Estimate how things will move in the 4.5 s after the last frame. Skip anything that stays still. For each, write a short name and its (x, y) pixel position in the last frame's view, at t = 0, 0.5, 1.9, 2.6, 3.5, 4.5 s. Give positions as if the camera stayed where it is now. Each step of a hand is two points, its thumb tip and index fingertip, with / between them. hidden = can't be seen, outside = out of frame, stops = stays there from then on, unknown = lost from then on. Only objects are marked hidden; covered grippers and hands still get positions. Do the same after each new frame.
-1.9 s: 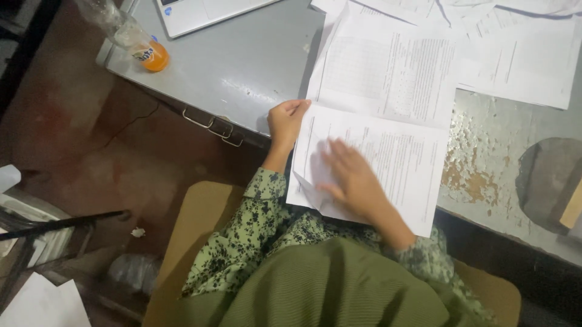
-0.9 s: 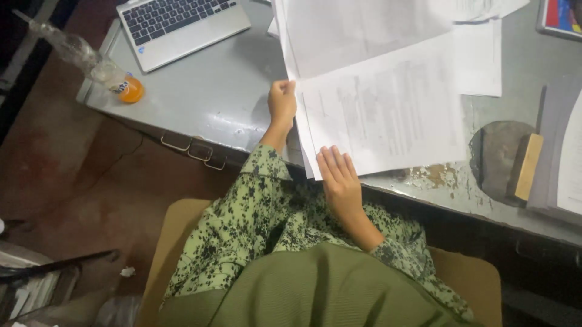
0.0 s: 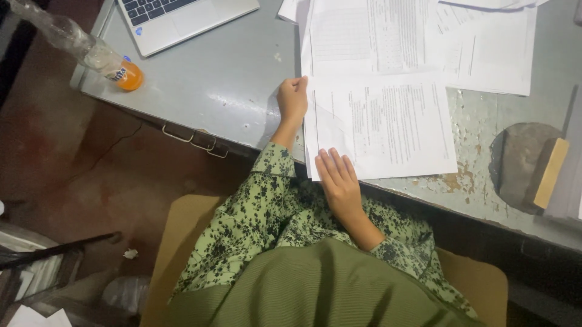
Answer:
left hand: (307, 77)/(303, 81) (307, 77)/(303, 83) (315, 83)/(303, 81) (313, 81)/(302, 81) (314, 81)/(304, 81) (311, 41)/(305, 45)

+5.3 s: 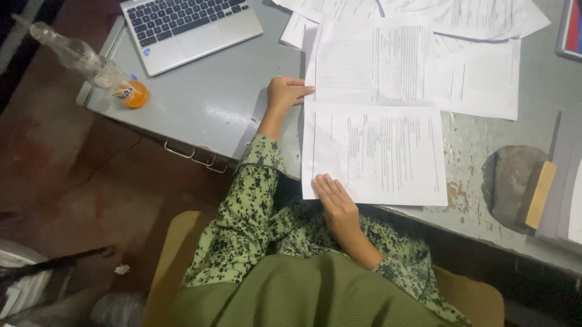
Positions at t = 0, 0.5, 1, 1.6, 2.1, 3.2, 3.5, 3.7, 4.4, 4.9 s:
folded printed paper booklet: (373, 104) (371, 105) (370, 105) (373, 104) (373, 104) (360, 105) (360, 102) (361, 102) (359, 93) (360, 92)
left hand: (315, 90)/(303, 83) (311, 87)/(302, 82) (312, 102)/(302, 92) (313, 101)/(304, 92) (312, 100)/(304, 92) (308, 102)/(297, 91) (305, 99)/(295, 91) (305, 92)/(295, 82) (302, 80)/(294, 70) (302, 78)/(292, 69)
right hand: (323, 193)/(313, 182) (325, 194)/(313, 183) (324, 195)/(313, 184) (323, 195)/(314, 184) (323, 194)/(312, 183) (396, 125)/(414, 105) (405, 123)/(420, 106) (401, 125)/(420, 107) (398, 121)/(402, 99) (352, 113)/(348, 96)

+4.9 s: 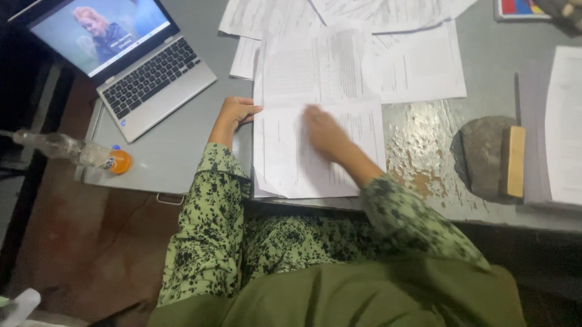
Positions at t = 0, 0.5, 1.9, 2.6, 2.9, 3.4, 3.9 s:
folded printed paper booklet: (317, 107) (318, 104) (315, 109) (312, 105) (310, 103) (305, 113) (302, 117)
wooden block: (516, 162) (516, 162) (516, 162) (516, 162) (516, 162) (508, 160) (399, 132)
left hand: (262, 109)/(253, 102) (263, 107)/(253, 101) (370, 118)/(371, 98) (362, 118)/(365, 99) (370, 122)/(366, 100) (367, 134)/(360, 110) (360, 142)/(353, 116)
right hand: (312, 129)/(304, 115) (295, 124)/(296, 102) (358, 115)/(361, 97) (368, 121)/(370, 107) (373, 167)/(377, 147) (472, 180)/(482, 168) (398, 136)/(391, 132)

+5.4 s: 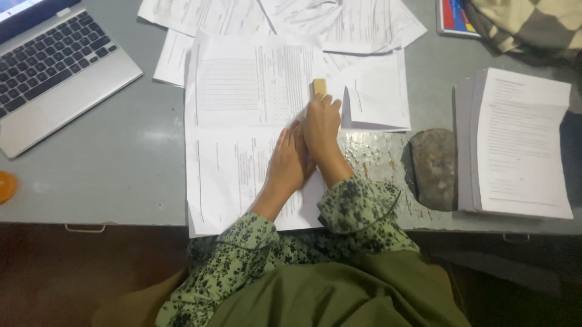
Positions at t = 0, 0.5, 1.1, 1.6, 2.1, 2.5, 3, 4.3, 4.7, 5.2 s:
folded printed paper booklet: (255, 128) (252, 129) (262, 130) (260, 129) (260, 129) (259, 126) (258, 128) (254, 140) stops
wooden block: (320, 100) (322, 61) (333, 168) (333, 168) (333, 168) (333, 168) (333, 168) (321, 67) (322, 84) (324, 88)
white printed paper sheet: (366, 91) (366, 91) (369, 89) (373, 88) (384, 68) stops
left hand: (320, 160)/(305, 124) (320, 153)/(303, 125) (307, 149)/(307, 121) (308, 150)/(310, 124) (311, 151)/(314, 130) (312, 149)/(316, 129) (316, 151)/(317, 130) (315, 168)/(310, 144) (317, 167)/(311, 140) (315, 161)/(309, 137)
right hand: (312, 109)/(318, 101) (319, 70)/(320, 69) (340, 113)/(346, 96) (348, 112)/(353, 96) (370, 87)/(375, 70) (319, 132)/(330, 117) (333, 118)/(337, 120) (320, 62)/(320, 66) (323, 91)/(321, 82) (321, 92)/(321, 90)

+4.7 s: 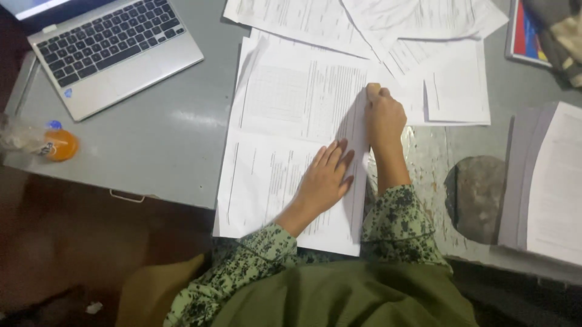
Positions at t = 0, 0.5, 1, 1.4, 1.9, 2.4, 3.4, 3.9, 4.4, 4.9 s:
folded printed paper booklet: (296, 138) (295, 139) (292, 135) (294, 137) (292, 151) (292, 187) (310, 212) (310, 240) (307, 234) (306, 203)
wooden block: (374, 96) (378, 101) (372, 202) (405, 260) (464, 214) (469, 223) stops
left hand: (355, 179)/(354, 152) (353, 173)/(353, 148) (352, 165)/(349, 142) (353, 168)/(355, 147) (344, 241)/(359, 222) (300, 278)/(323, 277) (211, 280)/(228, 267) (229, 326)/(235, 313) (241, 240)/(252, 233) (242, 223)/(234, 223)
right hand: (373, 103)/(371, 93) (373, 105)/(372, 103) (371, 209)/(365, 196) (403, 253)/(392, 248) (447, 206)/(466, 188) (343, 222)/(345, 211) (369, 230)/(366, 231) (376, 240)/(370, 241) (374, 241)/(368, 241) (372, 223)/(377, 220)

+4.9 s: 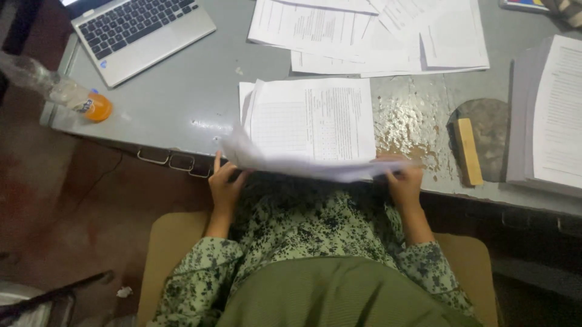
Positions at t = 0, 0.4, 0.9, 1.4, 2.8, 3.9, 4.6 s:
folded printed paper booklet: (311, 150) (307, 118) (305, 117) (305, 115) (313, 134) (315, 164) (315, 162)
left hand: (253, 171)/(245, 171) (256, 163)/(240, 162) (256, 158)/(231, 144) (263, 173)/(233, 143) (262, 177)/(246, 160) (266, 135)/(268, 116) (242, 146)/(238, 161)
right hand: (376, 168)/(380, 163) (370, 158)/(378, 150) (365, 155)/(373, 152) (369, 152)/(375, 148) (375, 171)/(382, 169) (380, 178)/(370, 169) (378, 178)/(367, 172)

